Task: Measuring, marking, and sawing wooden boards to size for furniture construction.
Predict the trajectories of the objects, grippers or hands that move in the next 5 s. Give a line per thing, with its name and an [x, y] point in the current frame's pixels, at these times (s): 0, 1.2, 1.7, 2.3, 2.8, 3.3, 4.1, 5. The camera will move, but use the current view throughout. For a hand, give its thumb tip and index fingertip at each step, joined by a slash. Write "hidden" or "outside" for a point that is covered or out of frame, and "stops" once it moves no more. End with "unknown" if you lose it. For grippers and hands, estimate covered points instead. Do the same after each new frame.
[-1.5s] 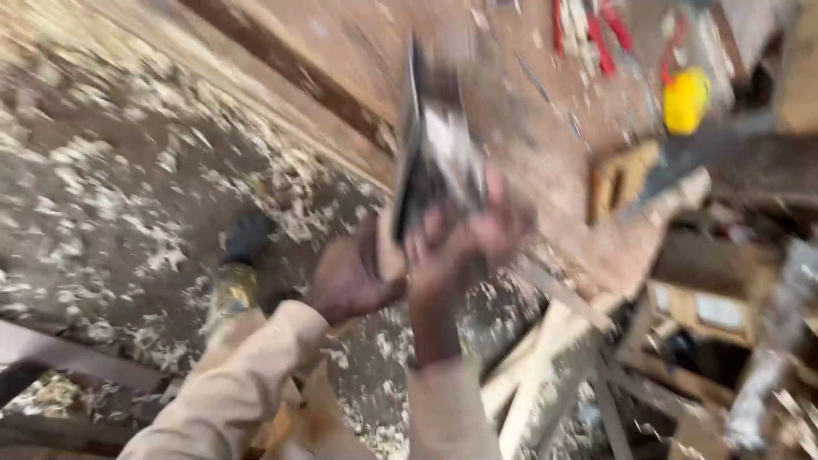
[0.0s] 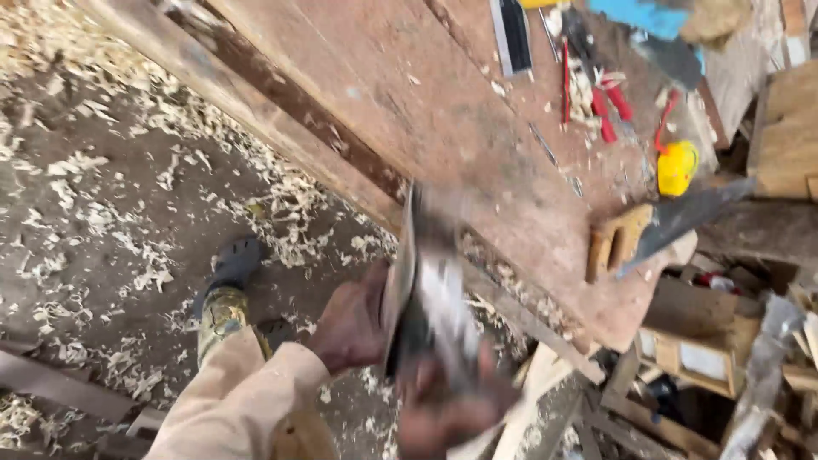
metal hand plane: [435, 300] [439, 236] [455, 247] [439, 345] [543, 146] [612, 364] hidden hidden
short mitered brown molding piece: [389, 296] [381, 292] [387, 295] [400, 291] [403, 290] outside outside outside
left hand: [413, 328]/[394, 279] [413, 327]/[387, 275] [417, 327]/[396, 273] [426, 323]/[393, 271] [412, 338]/[406, 287] outside unknown
right hand: [474, 368]/[457, 344] [493, 423]/[493, 357] [489, 360]/[480, 301] [476, 452]/[456, 404] [593, 216]/[587, 181] outside/[409, 459] outside outside

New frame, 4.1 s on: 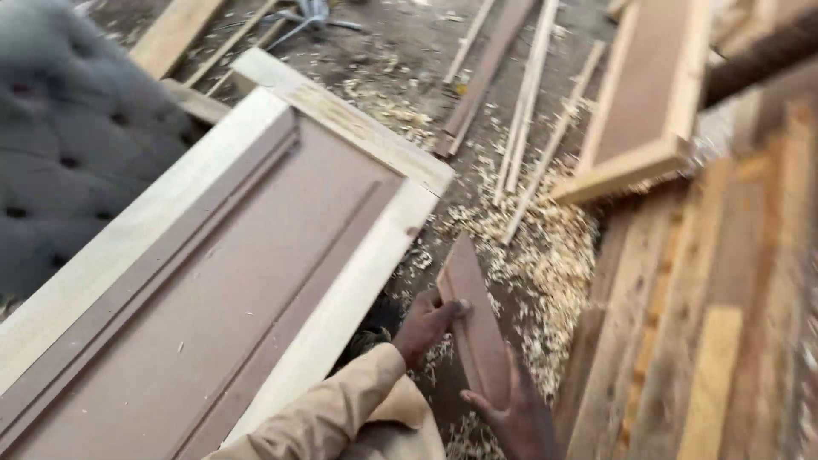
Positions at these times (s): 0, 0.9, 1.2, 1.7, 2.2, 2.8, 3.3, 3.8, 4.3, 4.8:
short mitered brown molding piece: [476, 319] [326, 133] [322, 134] [321, 128] [328, 133] [327, 138] [326, 141] [326, 134] [324, 137] [324, 131]
left hand: [465, 302]/[467, 305] [316, 137]/[297, 140] [312, 137]/[296, 139] [314, 139]/[296, 135] [350, 153]/[309, 144] [355, 161]/[346, 170] [360, 167]/[350, 169] [357, 162]/[345, 162] [356, 166]/[337, 164] [339, 142]/[328, 153]
right hand: [463, 393]/[512, 342] [355, 176]/[364, 144] [352, 171]/[362, 142] [347, 162]/[361, 136] [358, 167]/[371, 142] [378, 157]/[397, 124] [383, 159]/[397, 129] [382, 154]/[397, 127] [368, 165]/[382, 133] [348, 160]/[371, 140]

